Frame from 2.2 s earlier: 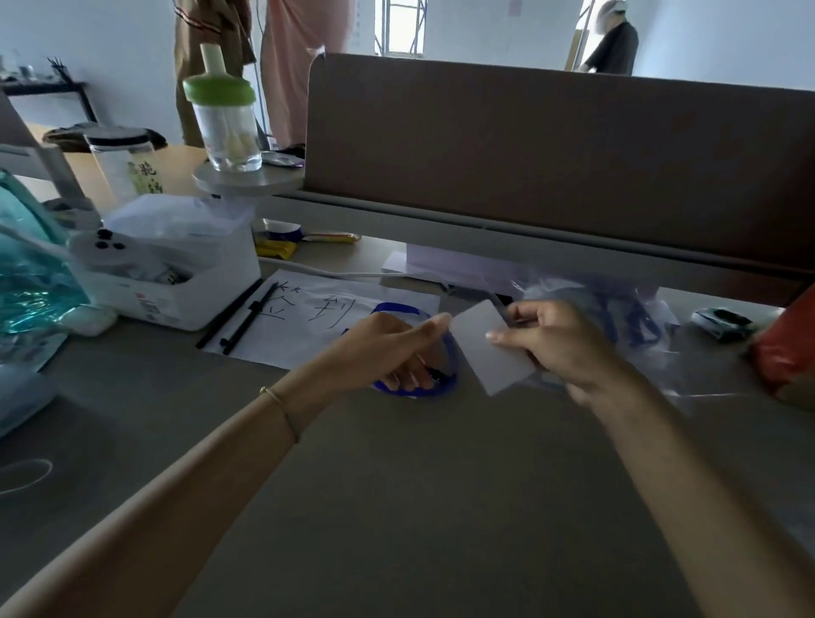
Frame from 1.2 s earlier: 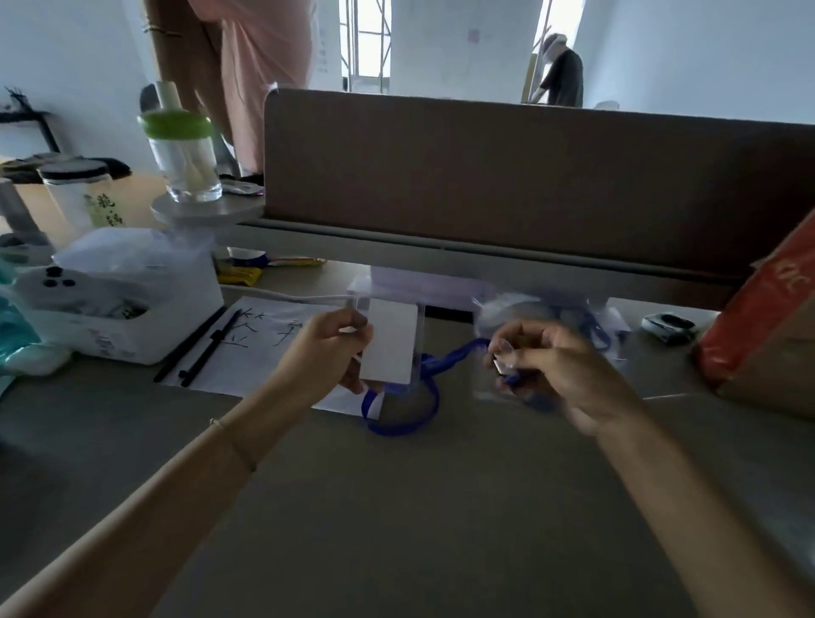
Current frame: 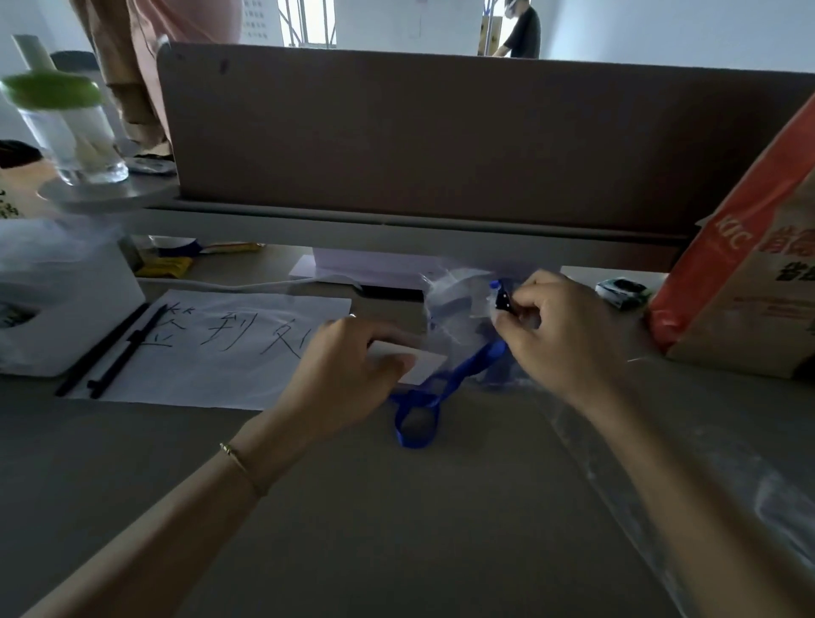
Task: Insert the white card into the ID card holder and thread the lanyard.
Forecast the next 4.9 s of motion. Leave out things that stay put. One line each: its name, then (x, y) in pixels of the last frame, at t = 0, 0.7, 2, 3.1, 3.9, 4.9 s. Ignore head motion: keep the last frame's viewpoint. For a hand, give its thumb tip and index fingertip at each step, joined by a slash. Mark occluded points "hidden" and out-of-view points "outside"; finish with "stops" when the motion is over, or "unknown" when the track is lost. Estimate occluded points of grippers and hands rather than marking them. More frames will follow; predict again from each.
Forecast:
clear ID holder with white card: (407, 363) (436, 362) (379, 296) (397, 418) (366, 299) (400, 363)
blue lanyard: (448, 380) (455, 392) (394, 351) (442, 362) (394, 361) (407, 363)
left hand: (409, 353)/(427, 345) (413, 355)/(434, 336) (359, 283)/(374, 266) (399, 374)/(415, 356) (342, 296)/(343, 277) (387, 333)/(399, 310)
right hand: (495, 306)/(515, 333) (477, 363)/(514, 372) (388, 367)/(397, 404) (463, 315)/(472, 346) (396, 374)/(426, 418) (436, 339)/(431, 369)

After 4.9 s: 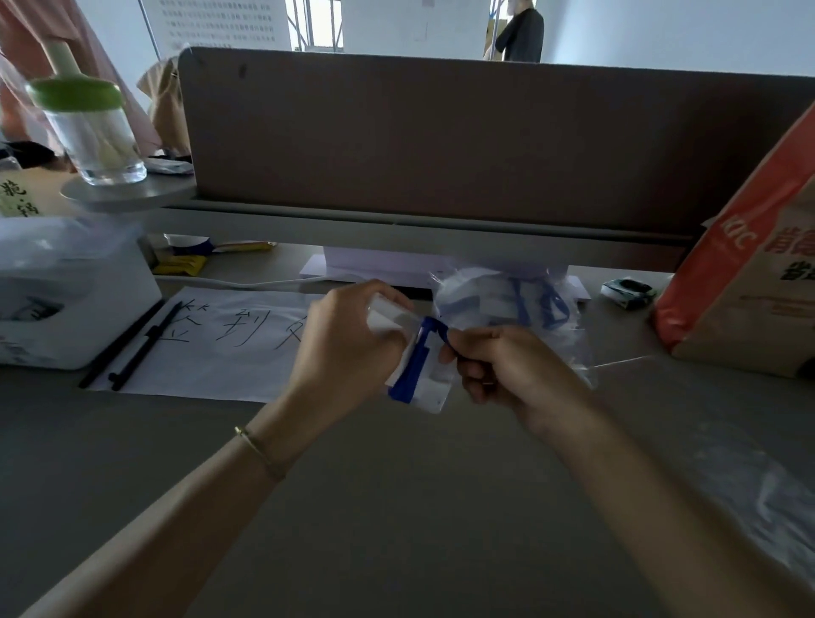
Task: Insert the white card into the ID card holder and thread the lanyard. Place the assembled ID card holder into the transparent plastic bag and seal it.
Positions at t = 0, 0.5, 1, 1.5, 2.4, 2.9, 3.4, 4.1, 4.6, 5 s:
clear ID holder with white card: (414, 357) (406, 342) (523, 395) outside outside outside outside (771, 578) (779, 521) outside
blue lanyard: (420, 357) (435, 336) (511, 361) outside outside outside (764, 520) (770, 550) (796, 489) outside
transparent zip bag: (719, 478) (719, 478) (719, 478) (719, 478) (759, 510) (763, 509) (792, 521) (791, 546) outside hidden
left hand: (401, 327)/(413, 305) (424, 325)/(429, 300) (499, 398)/(509, 378) outside outside outside outside (715, 593)/(705, 577) (781, 334)/(769, 342) unknown
right hand: (448, 334)/(444, 363) (441, 322)/(418, 392) (520, 368)/(525, 361) outside outside outside outside outside outside unknown

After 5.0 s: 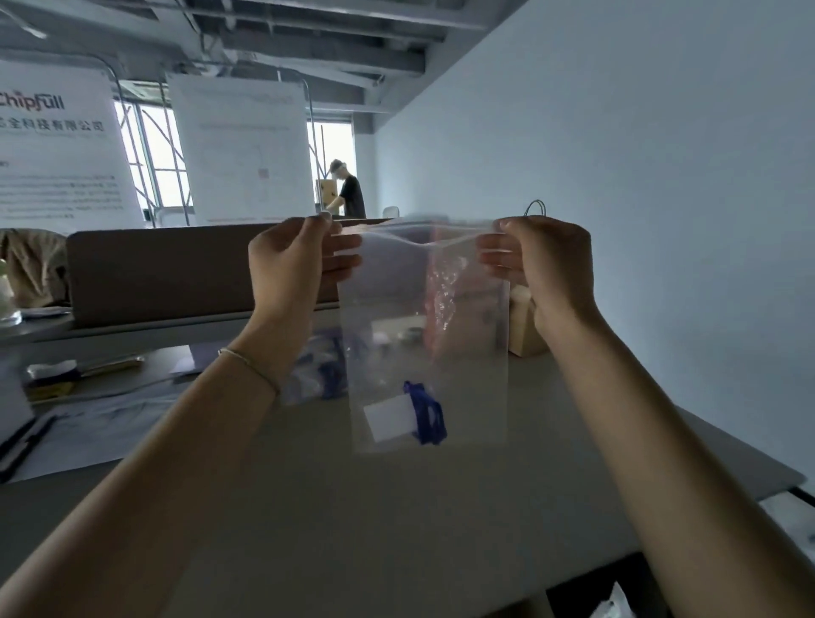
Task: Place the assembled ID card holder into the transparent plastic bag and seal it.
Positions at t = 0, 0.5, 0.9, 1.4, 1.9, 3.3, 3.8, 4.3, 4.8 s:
clear ID holder with white card: (397, 417) (396, 505) (399, 510) (402, 515) (402, 515) hidden hidden hidden hidden
blue lanyard: (427, 413) (431, 499) (424, 520) (424, 520) (424, 520) (434, 478) (428, 469) (425, 466) (416, 460)
transparent zip bag: (424, 338) (416, 452) (415, 438) (415, 438) (415, 438) (382, 376) (380, 363) (377, 359) (371, 352)
left hand: (325, 219)/(339, 229) (366, 360)/(372, 350) (411, 493)/(415, 479) (386, 438)/(402, 434) (398, 419)/(396, 405) (359, 375)/(362, 359) (358, 374)/(351, 354) (356, 368)/(360, 350) (346, 363)/(346, 343)
right hand: (505, 229)/(491, 229) (443, 361)/(448, 337) (443, 505)/(426, 480) (424, 442)/(419, 413) (422, 421)/(419, 397) (369, 379)/(365, 376) (365, 374)/(360, 368) (367, 370)/(366, 369) (366, 361)/(370, 361)

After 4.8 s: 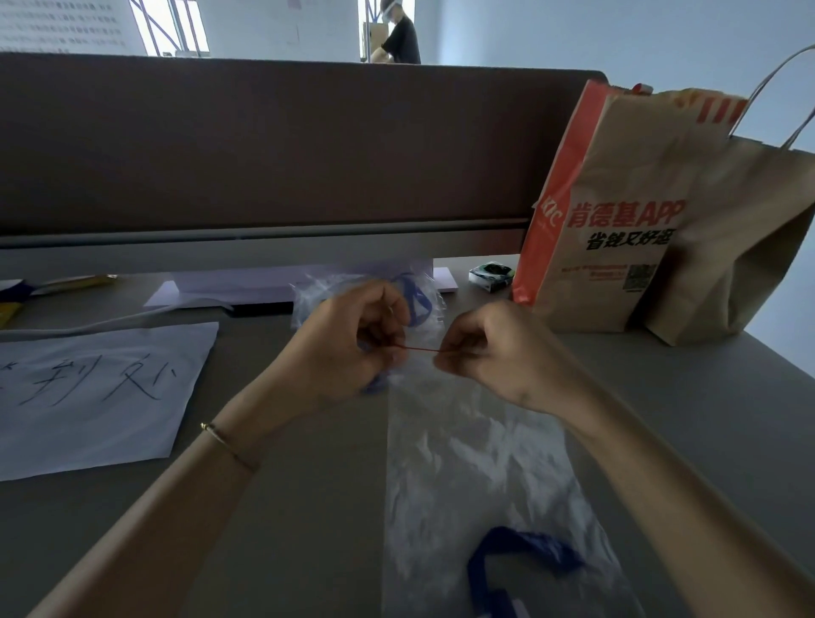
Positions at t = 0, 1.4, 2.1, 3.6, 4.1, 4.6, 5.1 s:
clear ID holder with white card: hidden (442, 585) (432, 583) (405, 564) (394, 478) (406, 474) (396, 439)
blue lanyard: (507, 557) (466, 524) (456, 519) (451, 505) (429, 453) (450, 478) (447, 426)
transparent zip bag: (490, 484) (448, 471) (440, 468) (394, 528) (385, 494) (407, 467) (410, 480)
left hand: (396, 359)/(400, 329) (352, 327)/(342, 297) (340, 329)/(327, 298) (377, 449)/(401, 440) (360, 375)/(368, 399) (380, 404)/(386, 412) (371, 385)/(359, 398)
right hand: (432, 361)/(439, 361) (482, 330)/(488, 328) (499, 337)/(491, 333) (441, 610)/(381, 524) (428, 415)/(389, 419) (435, 538)/(398, 441) (430, 408)/(417, 407)

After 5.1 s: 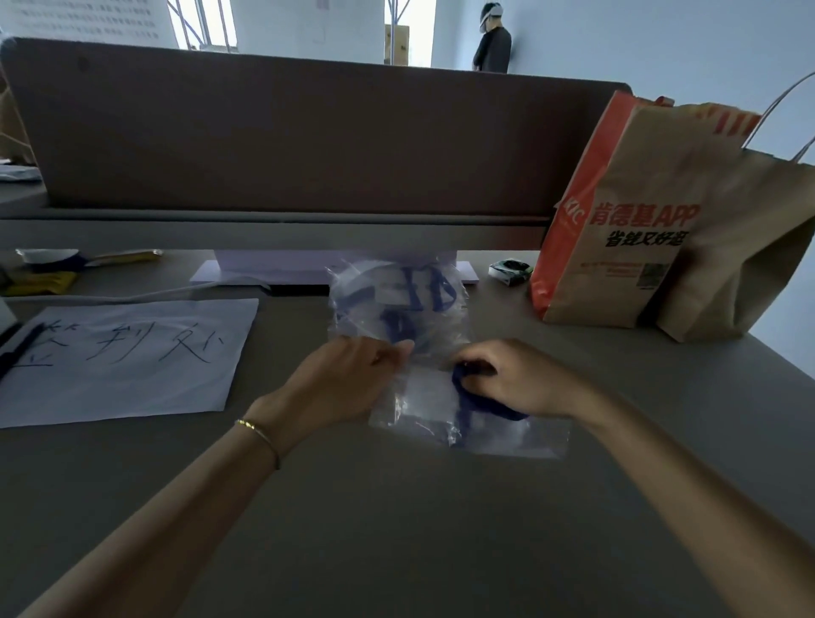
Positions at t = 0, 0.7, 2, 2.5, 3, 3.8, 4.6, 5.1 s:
clear ID holder with white card: (430, 401) (425, 414) (381, 329) (370, 274) (362, 296) (364, 291) (105, 265) (89, 303)
blue lanyard: (471, 399) (457, 411) (414, 323) (403, 270) (399, 298) (406, 305) (125, 295) (107, 328)
transparent zip bag: (465, 410) (449, 415) (410, 328) (401, 283) (394, 305) (387, 309) (118, 291) (100, 326)
plastic bag of blue lanyard badges: (399, 306) (399, 306) (399, 306) (399, 306) (409, 322) (423, 352) (155, 343) (142, 376)
left hand: (412, 352)/(393, 369) (398, 370)/(408, 373) (364, 333)/(356, 293) (369, 285)/(343, 246) (370, 282)/(399, 291) (392, 303)/(375, 301) (93, 309)/(79, 259) (74, 338)/(72, 302)
right hand: (460, 379)/(446, 379) (451, 390)/(464, 379) (439, 333)/(452, 299) (406, 285)/(406, 275) (379, 305)/(399, 294) (387, 312)/(402, 283) (147, 285)/(142, 284) (112, 314)/(136, 327)

